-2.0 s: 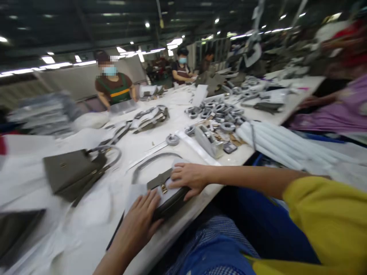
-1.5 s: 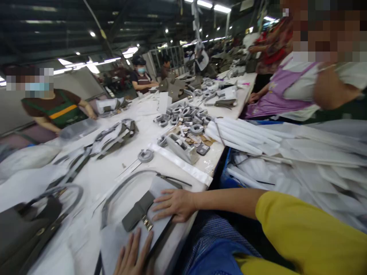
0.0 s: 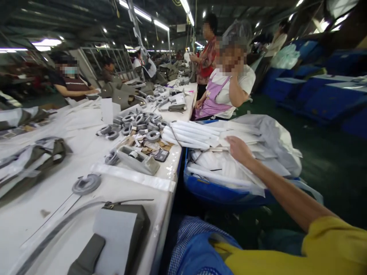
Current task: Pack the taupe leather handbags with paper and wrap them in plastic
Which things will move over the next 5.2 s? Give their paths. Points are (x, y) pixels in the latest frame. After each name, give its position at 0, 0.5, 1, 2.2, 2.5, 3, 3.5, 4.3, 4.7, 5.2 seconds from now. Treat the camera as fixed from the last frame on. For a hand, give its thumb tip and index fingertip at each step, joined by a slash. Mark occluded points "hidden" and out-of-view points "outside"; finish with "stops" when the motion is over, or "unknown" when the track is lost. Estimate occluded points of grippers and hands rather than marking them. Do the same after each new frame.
taupe handbag with paper under its flap: (103, 248) (103, 248) (103, 248) (103, 248) (103, 248) (103, 248) (103, 248) (103, 248) (95, 273) outside
flat white foam pad: (232, 140) (237, 138) hidden outside outside outside outside outside outside outside
white foam tube: hidden hidden hidden hidden hidden hidden hidden (197, 144) (183, 199) outside
right hand: (229, 148)/(223, 141) (238, 137)/(237, 140) unknown

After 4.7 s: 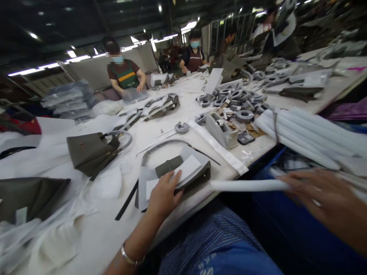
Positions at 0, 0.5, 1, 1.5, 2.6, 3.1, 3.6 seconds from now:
taupe handbag with paper under its flap: (172, 174) (171, 174) (171, 174) (173, 177) (163, 180) (160, 179) (157, 179)
flat white foam pad: (174, 176) (173, 175) (173, 177) (175, 178) (159, 181) (156, 181) (154, 180)
white foam tube: (261, 186) (186, 187) (188, 186) (191, 185) (184, 179) (181, 177) (178, 175)
left hand: (179, 188)/(180, 172) (184, 192)/(180, 170) (175, 191)/(184, 174) (183, 188)/(187, 174) (167, 190)/(171, 178) unknown
right hand: (277, 194)/(261, 184) (194, 184)/(188, 184) (201, 178)/(189, 173) (216, 173)/(212, 164) (194, 177)/(196, 168) (220, 156)/(215, 150) (217, 148)/(214, 149)

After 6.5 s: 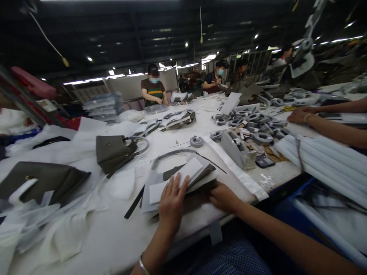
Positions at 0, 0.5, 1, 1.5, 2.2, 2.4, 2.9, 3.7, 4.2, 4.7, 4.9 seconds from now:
taupe handbag with paper under its flap: (178, 182) (180, 184) (178, 186) (176, 188) (178, 189) (178, 188) (177, 186) (177, 186) (177, 191) (179, 185) (177, 189)
flat white foam pad: (176, 180) (183, 187) (181, 189) (179, 191) (179, 189) (179, 189) (179, 189) (178, 189) (176, 194) (178, 191) (176, 191)
translucent white paper strip: hidden (196, 163) (190, 158) (186, 154) (189, 147) (195, 158) (197, 173) (201, 182) (204, 190) (200, 185) (204, 185)
left hand: (178, 193)/(188, 178) (187, 199)/(196, 187) (185, 202)/(193, 191) (183, 202)/(193, 190) (181, 201)/(193, 190) (182, 200)/(193, 189) (184, 200)/(192, 188) (200, 206)/(203, 191) (196, 205)/(204, 190) stops

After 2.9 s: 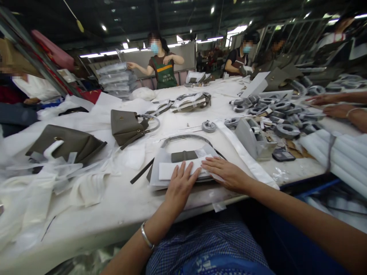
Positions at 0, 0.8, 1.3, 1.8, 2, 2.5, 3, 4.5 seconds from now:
translucent white paper strip: (206, 156) (209, 165) (211, 174) (209, 168) (212, 168) (213, 170) (213, 173) (213, 168)
left hand: (190, 179)/(200, 169) (205, 186)/(211, 173) (202, 185)/(211, 173) (201, 186)/(212, 174) (202, 186)/(211, 173) (204, 183)/(211, 172) (204, 183)/(210, 172) (209, 182)/(211, 170)
right hand: (213, 177)/(201, 167) (206, 155)/(199, 151) (199, 159)/(203, 161) (231, 215)/(226, 195) (224, 211)/(216, 197) (232, 218)/(219, 213) (221, 182)/(212, 178) (228, 206)/(215, 202)

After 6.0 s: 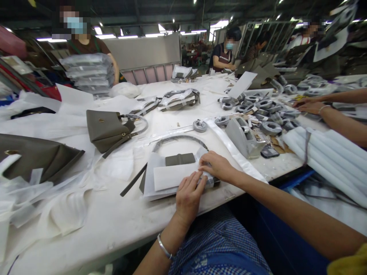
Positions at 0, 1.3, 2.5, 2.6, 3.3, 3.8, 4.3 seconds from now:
piece of clear tape: hidden hidden (228, 172) (212, 173) (205, 173) (203, 167) (205, 173)

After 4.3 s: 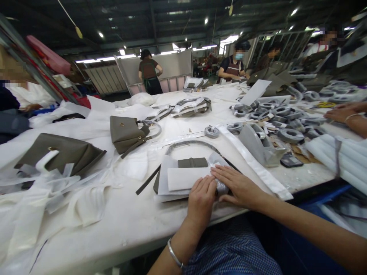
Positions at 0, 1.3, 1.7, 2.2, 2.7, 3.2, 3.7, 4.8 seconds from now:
taupe handbag with paper under its flap: (193, 175) (188, 160) (191, 163) (189, 163) (187, 160) (188, 155) (202, 170) (206, 178)
flat white foam pad: (195, 178) (187, 161) (191, 163) (189, 163) (186, 159) (186, 153) (205, 172) (210, 181)
translucent white paper strip: (218, 174) (206, 149) (212, 154) (211, 154) (205, 147) (208, 138) (226, 157) (227, 160)
translucent white paper strip: hidden hidden (242, 148) (241, 163) (214, 181) (197, 167) (181, 155) (179, 158)
left hand: (216, 190)/(218, 182) (180, 186)/(177, 172) (180, 185)/(180, 172) (178, 185)/(176, 172) (175, 183)/(169, 171) (177, 178)/(174, 167) (196, 194)/(200, 183) (199, 205)/(203, 194)
right hand: (219, 195)/(210, 173) (209, 184)/(209, 176) (254, 165)/(247, 160) (246, 171)/(242, 172) (211, 192)/(212, 172) (190, 187)/(184, 180) (189, 163)/(183, 151) (184, 165)/(186, 164)

